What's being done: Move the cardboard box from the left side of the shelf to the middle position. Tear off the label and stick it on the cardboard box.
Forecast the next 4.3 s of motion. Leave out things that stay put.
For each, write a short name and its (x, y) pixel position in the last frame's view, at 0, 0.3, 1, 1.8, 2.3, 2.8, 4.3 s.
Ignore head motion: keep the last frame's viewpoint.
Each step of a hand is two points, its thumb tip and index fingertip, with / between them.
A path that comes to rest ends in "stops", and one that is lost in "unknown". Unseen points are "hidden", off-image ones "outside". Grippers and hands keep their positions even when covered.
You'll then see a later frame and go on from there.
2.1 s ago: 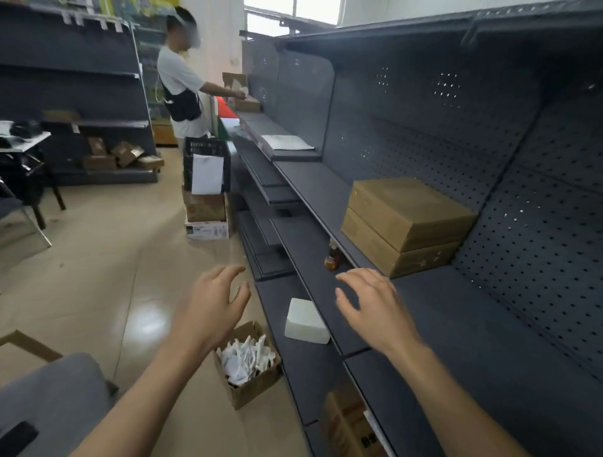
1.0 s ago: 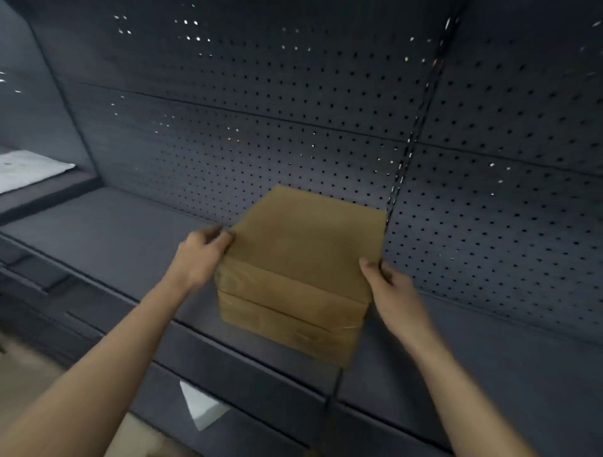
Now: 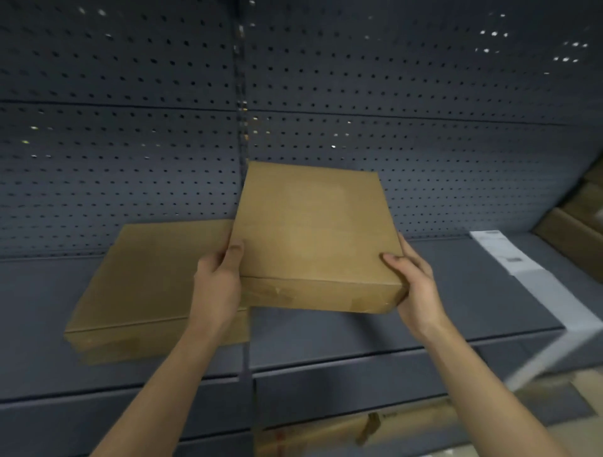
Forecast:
brown cardboard box: (317, 236) (416, 249) (453, 255) (462, 257) (477, 255) (486, 255) (486, 255)
white shipping label: (502, 250) (502, 250) (502, 250) (502, 250) (502, 250) (502, 250) (532, 226)
long strip of labels on backing paper: (551, 297) (551, 297) (551, 297) (551, 297) (551, 297) (551, 297) (600, 278)
left hand: (238, 237)/(249, 241) (358, 245)/(346, 234) (413, 264)/(416, 252) (417, 274)/(416, 266) (433, 262)/(407, 247) (547, 248)/(551, 240) (563, 240)/(562, 238)
right hand: (384, 256)/(385, 230) (480, 264)/(477, 241) (500, 262)/(488, 246) (498, 264)/(488, 248) (507, 256)/(495, 245) (563, 267)/(558, 270) outside

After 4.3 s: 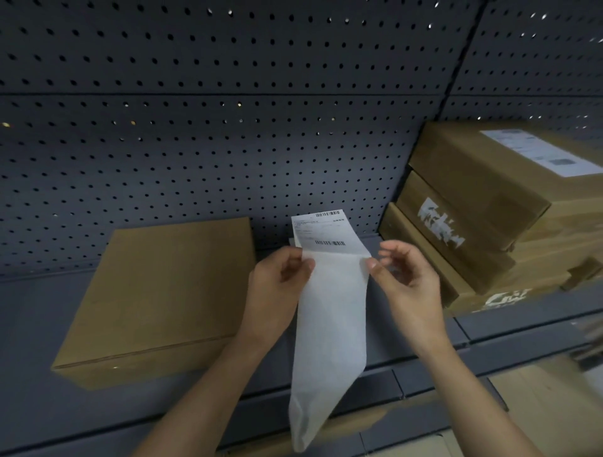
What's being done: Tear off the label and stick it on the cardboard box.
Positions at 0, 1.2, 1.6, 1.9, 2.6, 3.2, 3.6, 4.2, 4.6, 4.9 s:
white shipping label: (327, 234) (332, 236) (352, 226) (359, 205) (373, 166) (247, 244) (163, 239) (170, 258) (177, 255) (182, 255)
long strip of labels on backing paper: (330, 320) (327, 328) (344, 320) (336, 322) (342, 349) (276, 311) stops
left hand: (309, 263)/(312, 259) (321, 279)/(321, 271) (319, 294)/(312, 301) (317, 310)/(317, 314) (316, 351)/(320, 346) (174, 259)/(203, 257) (105, 259)/(133, 258) (102, 261)/(119, 252) (103, 261)/(122, 253) (108, 272)/(121, 254)
right hand: (369, 263)/(377, 247) (358, 240)/(350, 242) (373, 194)/(365, 204) (383, 163)/(374, 171) (421, 126)/(410, 123) (249, 208)/(236, 210) (102, 296)/(102, 289) (164, 263)/(172, 261) (168, 260)/(169, 268) (173, 254)/(177, 261)

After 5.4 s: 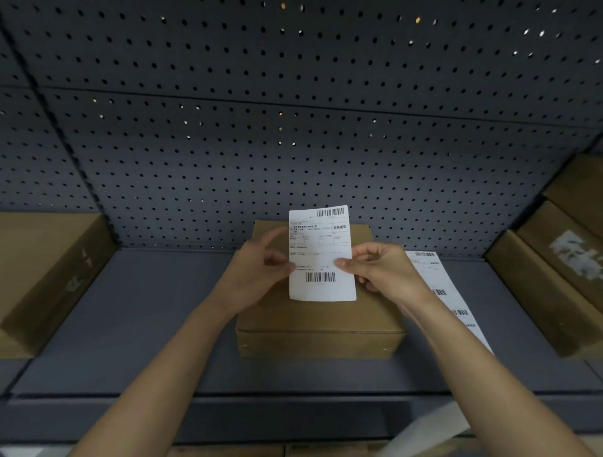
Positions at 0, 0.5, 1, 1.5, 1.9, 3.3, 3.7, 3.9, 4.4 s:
white shipping label: (321, 253) (322, 260) (322, 261) (322, 261) (321, 262) (319, 271) stops
left hand: (295, 265)/(291, 224) (305, 280)/(300, 228) (304, 294)/(299, 235) (303, 292)/(303, 242) (301, 288)/(302, 245) (295, 257)/(273, 237) (291, 233)/(271, 228) (292, 234)/(273, 230) (275, 262)/(264, 258)
right hand: (336, 261)/(342, 261) (337, 273)/(341, 266) (338, 278)/(342, 270) (339, 282)/(342, 271) (337, 282)/(339, 272) (338, 255)/(354, 238) (336, 234)/(352, 237) (337, 234)/(353, 236) (326, 310)/(314, 273)

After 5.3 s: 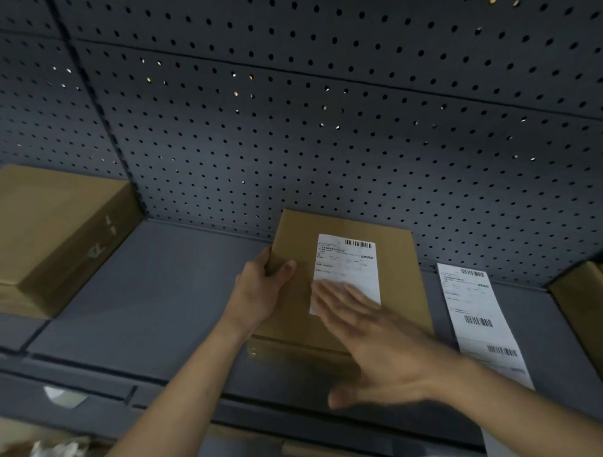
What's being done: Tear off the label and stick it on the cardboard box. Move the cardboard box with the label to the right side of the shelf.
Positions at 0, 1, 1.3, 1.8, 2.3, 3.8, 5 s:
brown cardboard box: (344, 294) (344, 294) (344, 294) (344, 294) (342, 294) outside outside
white shipping label: (346, 273) (342, 267) (346, 285) (347, 276) (349, 280) hidden hidden
left hand: (293, 258)/(295, 254) (284, 254)/(291, 256) (282, 252)/(291, 255) (285, 252)/(290, 263) (278, 286)/(273, 267) outside outside
right hand: (320, 402)/(311, 288) (309, 384)/(295, 284) (307, 281)/(316, 222) (305, 377)/(310, 285) (416, 328)/(424, 303) unknown

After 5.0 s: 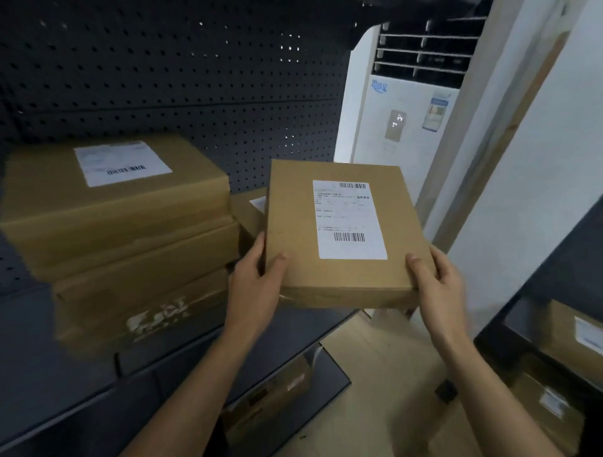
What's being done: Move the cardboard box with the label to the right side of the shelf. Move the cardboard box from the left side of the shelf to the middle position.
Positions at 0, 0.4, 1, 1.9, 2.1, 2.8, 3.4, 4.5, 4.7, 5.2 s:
brown cardboard box: (344, 234) (314, 189) (284, 191) (289, 188) (294, 201) stops
white shipping label: (349, 220) (318, 174) (289, 172) (297, 167) (305, 163) hidden hidden hidden hidden hidden
left hand: (284, 252)/(274, 223) (277, 211)/(267, 196) (264, 198)/(249, 195) (267, 192)/(234, 185) (278, 194)/(263, 185) unknown
right hand: (413, 252)/(413, 237) (364, 185)/(357, 178) (326, 177)/(318, 179) (332, 171)/(328, 156) (318, 177)/(308, 174) outside unknown

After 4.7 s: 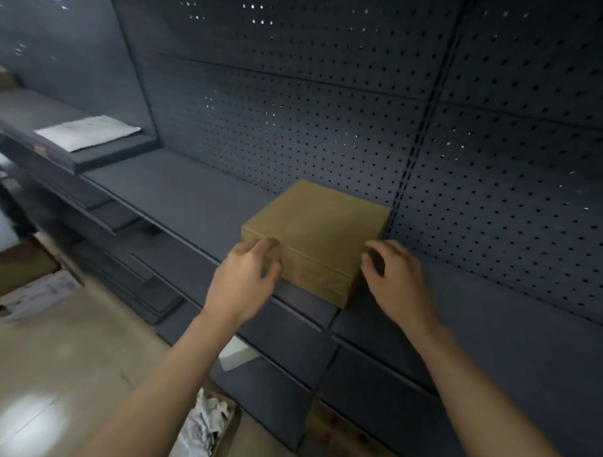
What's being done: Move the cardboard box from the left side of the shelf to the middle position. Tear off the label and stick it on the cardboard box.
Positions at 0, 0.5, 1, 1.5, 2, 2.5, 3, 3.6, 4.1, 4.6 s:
brown cardboard box: (318, 236) (317, 236) (327, 241) (438, 291) outside outside outside outside outside outside
left hand: (275, 255)/(278, 241) (269, 204)/(262, 192) (275, 213)/(285, 210) (373, 252)/(389, 253) (557, 352)/(567, 358) (570, 339)/(566, 354) (592, 342)/outside (602, 348)/(598, 330) outside outside
right hand: (363, 256)/(366, 245) (354, 235)/(375, 238) (362, 251)/(376, 249) (509, 334)/(517, 323) outside outside outside outside outside outside

